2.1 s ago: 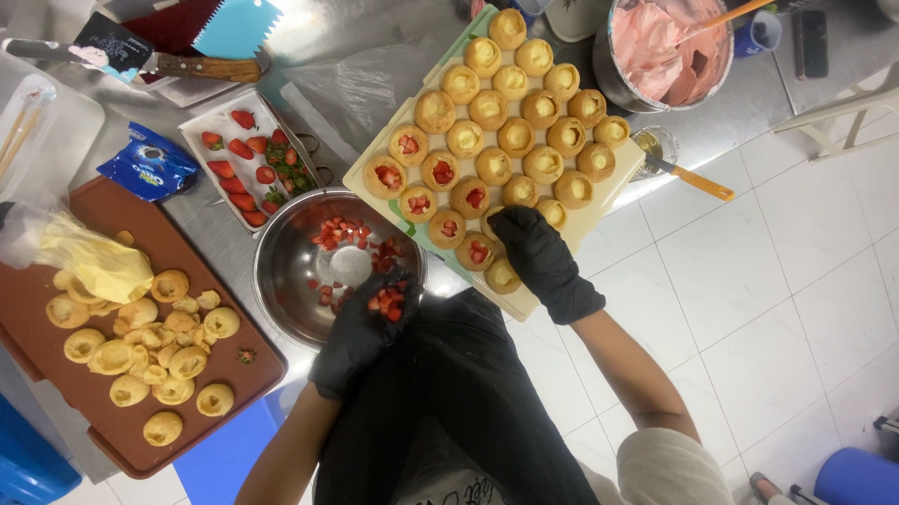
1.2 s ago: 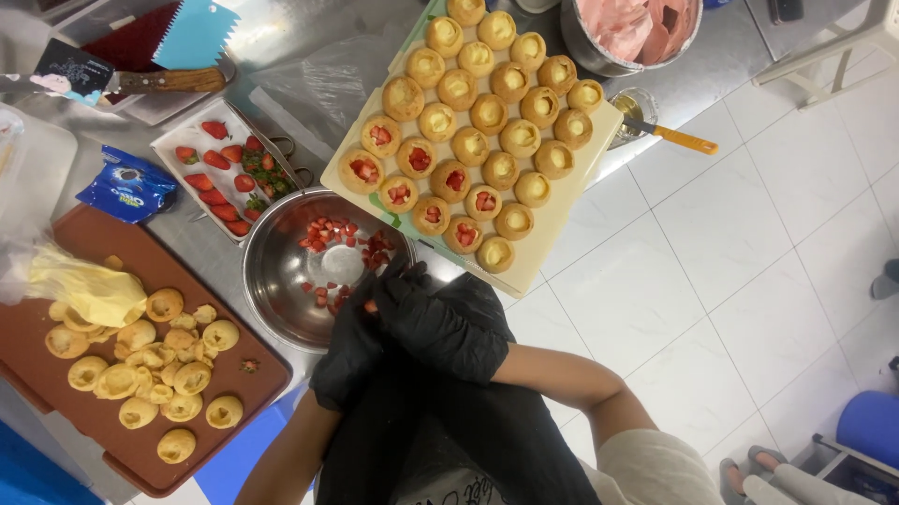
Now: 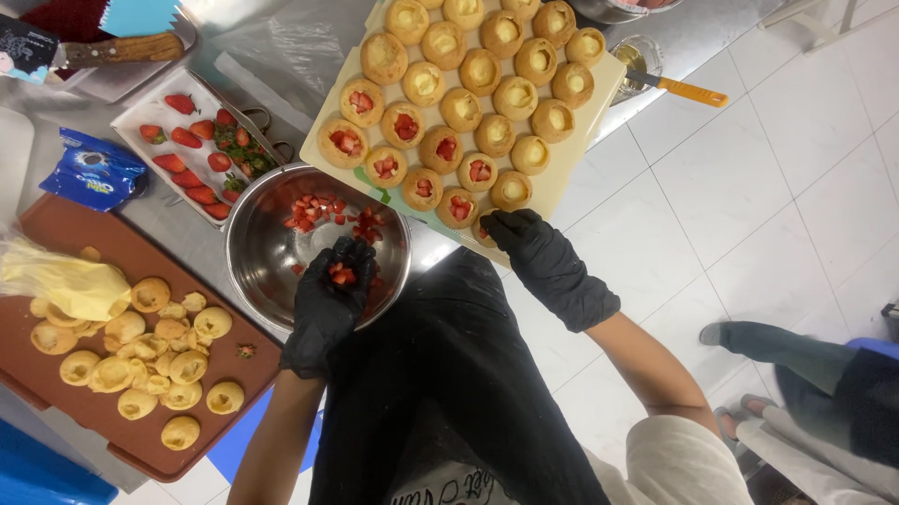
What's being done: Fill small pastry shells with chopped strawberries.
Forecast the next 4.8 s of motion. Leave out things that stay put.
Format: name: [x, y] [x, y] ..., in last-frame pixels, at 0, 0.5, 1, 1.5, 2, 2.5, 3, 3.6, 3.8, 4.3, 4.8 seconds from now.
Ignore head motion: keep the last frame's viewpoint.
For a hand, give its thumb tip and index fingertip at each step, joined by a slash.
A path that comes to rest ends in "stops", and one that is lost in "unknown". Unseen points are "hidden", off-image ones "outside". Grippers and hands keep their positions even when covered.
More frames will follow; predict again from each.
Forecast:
handful of chopped strawberries: [341, 275] [340, 276] [343, 275] [343, 276] [342, 271] [347, 270] [316, 288] [283, 286] [268, 278] [369, 229] [491, 135]
left hand: [327, 252]/[342, 241] [329, 255]/[342, 244] [330, 254]/[344, 243] [330, 256]/[345, 245] [329, 249]/[343, 237] [339, 259]/[348, 239] [335, 275]/[331, 255] [262, 267]/[291, 241] [234, 256]/[267, 232] [333, 203]/[373, 165] [468, 114]/[458, 77]
right hand: [512, 245]/[488, 218] [498, 245]/[485, 224] [493, 263]/[486, 221] [497, 254]/[493, 216] [474, 298]/[464, 264] [467, 244]/[467, 244] [344, 256]/[294, 251] [211, 190]/[187, 152] [271, 257]/[251, 230] [390, 245]/[369, 208] [496, 151]/[487, 118]

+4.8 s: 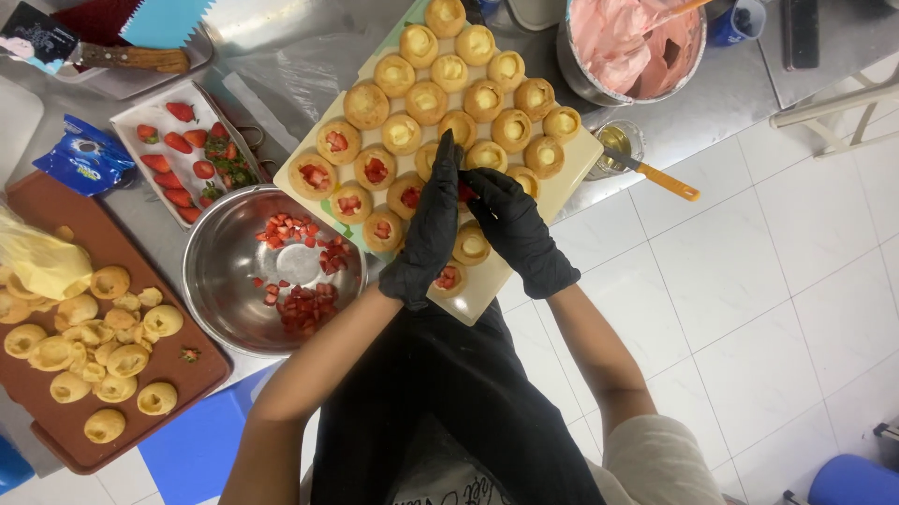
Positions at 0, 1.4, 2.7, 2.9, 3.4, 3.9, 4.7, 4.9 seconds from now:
handful of chopped strawberries: [306, 306] [306, 306] hidden hidden [300, 290] [265, 304] [414, 167] [413, 164]
left hand: [449, 170]/[447, 136] [323, 309]/[315, 278] [354, 315]/[363, 302] [359, 318]/[363, 299] [328, 253]/[347, 261] [319, 251]/[347, 246] [418, 152]/[429, 143] [416, 155]/[428, 141]
right hand: [471, 205]/[467, 176] [496, 209]/[466, 183] [501, 287]/[492, 274] [487, 305]/[481, 289] [464, 310]/[458, 292] [331, 315]/[315, 255] [466, 178]/[457, 145] [451, 190]/[451, 142]

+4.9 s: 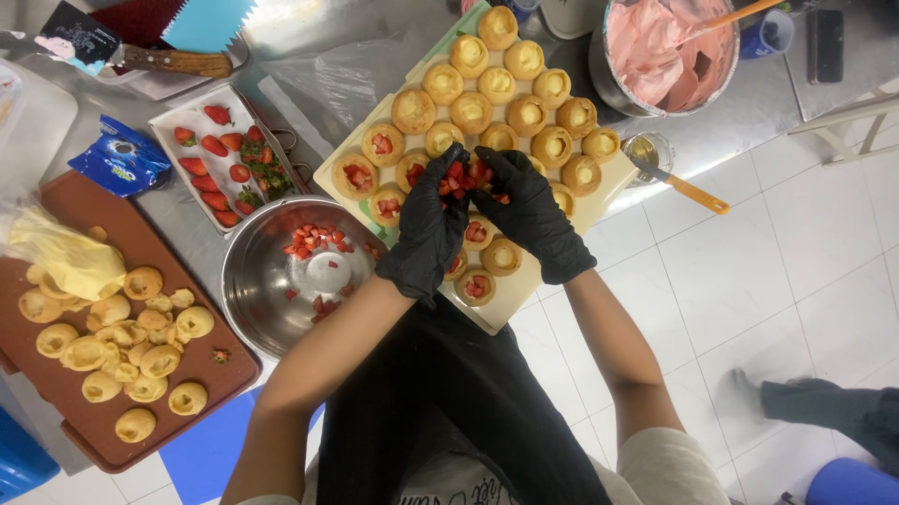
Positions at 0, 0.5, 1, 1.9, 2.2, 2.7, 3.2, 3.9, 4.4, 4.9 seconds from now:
handful of chopped strawberries: [459, 180] [458, 180] [453, 179] [401, 194] [391, 207] [373, 218] [357, 221] [382, 203] [400, 181] [418, 161]
left hand: [441, 163]/[453, 150] [440, 161]/[452, 150] [441, 159]/[449, 152] [378, 173]/[399, 151] [364, 184]/[386, 165] [348, 199]/[370, 174] [331, 205]/[350, 177] [356, 183]/[379, 160] [382, 157]/[400, 139] [407, 139]/[422, 125]
right hand: [475, 198]/[477, 152] [475, 198]/[472, 153] [475, 184]/[474, 162] [473, 186]/[466, 176] [481, 194]/[471, 175] [481, 193]/[476, 178] [483, 186]/[478, 183] [457, 161]/[445, 140] [475, 161]/[451, 134] [440, 162]/[432, 134]

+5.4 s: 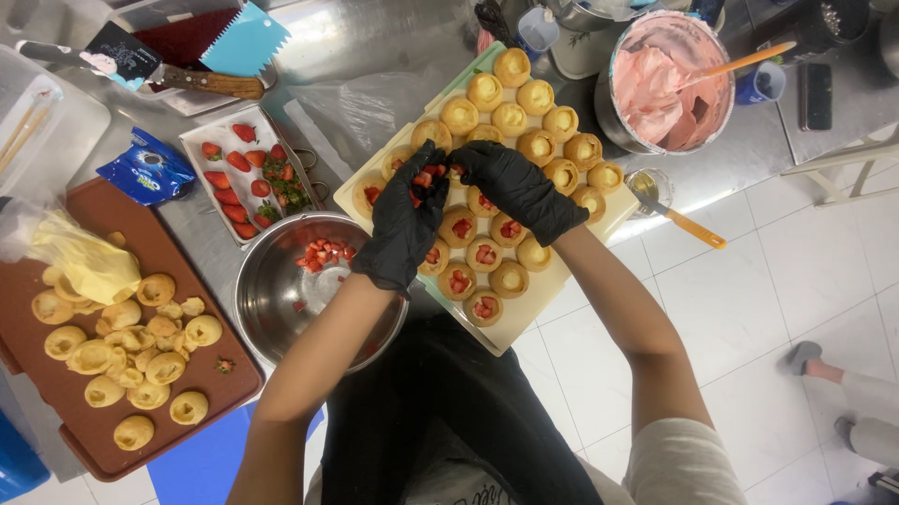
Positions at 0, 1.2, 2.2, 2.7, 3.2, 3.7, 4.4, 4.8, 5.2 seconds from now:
handful of chopped strawberries: [426, 180] [406, 183] [399, 185] [395, 187] [394, 186] [398, 185] [426, 136] [409, 159] [391, 161]
left hand: [420, 159]/[426, 149] [396, 160]/[408, 146] [387, 166]/[402, 146] [386, 170]/[400, 149] [384, 171]/[397, 149] [385, 168]/[399, 147] [411, 115]/[424, 113] [404, 116]/[415, 106] [388, 123]/[399, 108]
right hand: [474, 178]/[454, 156] [474, 167]/[458, 156] [473, 170]/[463, 160] [486, 167]/[468, 155] [482, 175]/[464, 166] [483, 177]/[461, 168] [447, 144]/[432, 117] [456, 143]/[434, 120] [446, 142]/[436, 137]

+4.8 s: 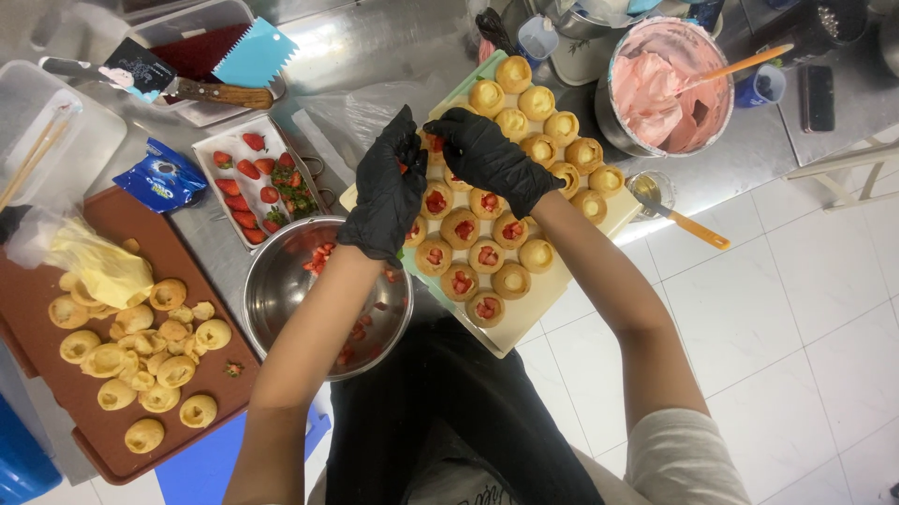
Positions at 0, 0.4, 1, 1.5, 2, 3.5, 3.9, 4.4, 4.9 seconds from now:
handful of chopped strawberries: [406, 166] [388, 168] [376, 169] [397, 147] [431, 147] [440, 152] [439, 147] stops
left hand: [399, 123]/[410, 113] [384, 129]/[394, 116] [370, 129]/[381, 113] [365, 107]/[405, 95] [377, 106]/[411, 85] [418, 172]/[421, 164] [437, 170]/[439, 176] [423, 170]/[423, 181] [432, 173]/[430, 179]
right hand: [451, 148]/[429, 126] [442, 148]/[432, 143] [436, 126]/[431, 122] [411, 164]/[406, 116] [445, 140]/[428, 124] [457, 164]/[443, 145] [488, 157]/[479, 140] [501, 158]/[498, 144] [494, 165]/[490, 153]

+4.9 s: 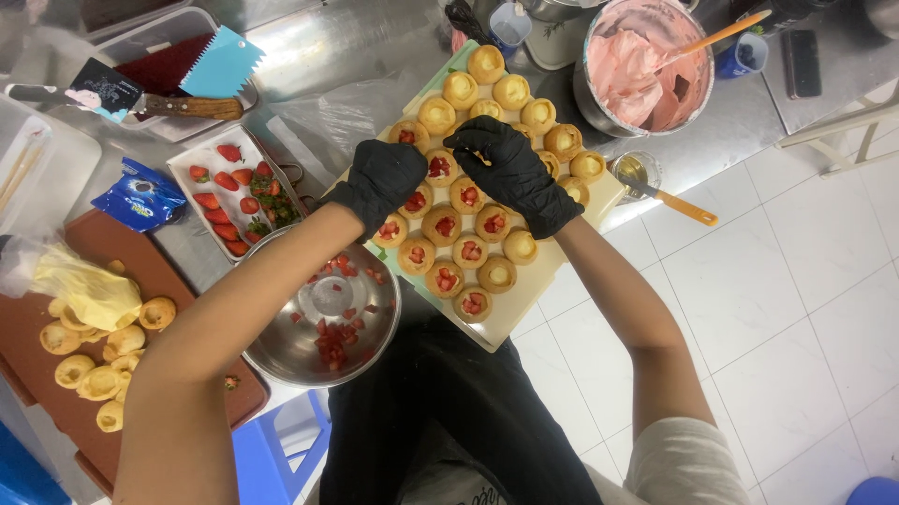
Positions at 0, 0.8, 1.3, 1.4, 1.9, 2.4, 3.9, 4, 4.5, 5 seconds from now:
handful of chopped strawberries: [337, 267] [337, 267] [337, 267] [337, 267] [383, 276] hidden [329, 301] [330, 301] [297, 317] [385, 308]
left hand: [402, 170]/[400, 176] [392, 132]/[396, 127] [318, 214]/[306, 211] [322, 272]/[313, 263] [392, 289]/[373, 257] [402, 325]/[403, 314] [337, 261]/[345, 272] [330, 263]/[340, 272] [284, 284]/[297, 273] [378, 260]/[409, 253]
right hand: [456, 156]/[451, 144] [416, 142]/[404, 126] [400, 138]/[402, 127] [405, 135]/[402, 122] [393, 160]/[385, 150] [503, 130]/[501, 113] [488, 257]/[479, 239] [421, 318]/[405, 293] [401, 342]/[401, 332] [402, 325]/[374, 285]

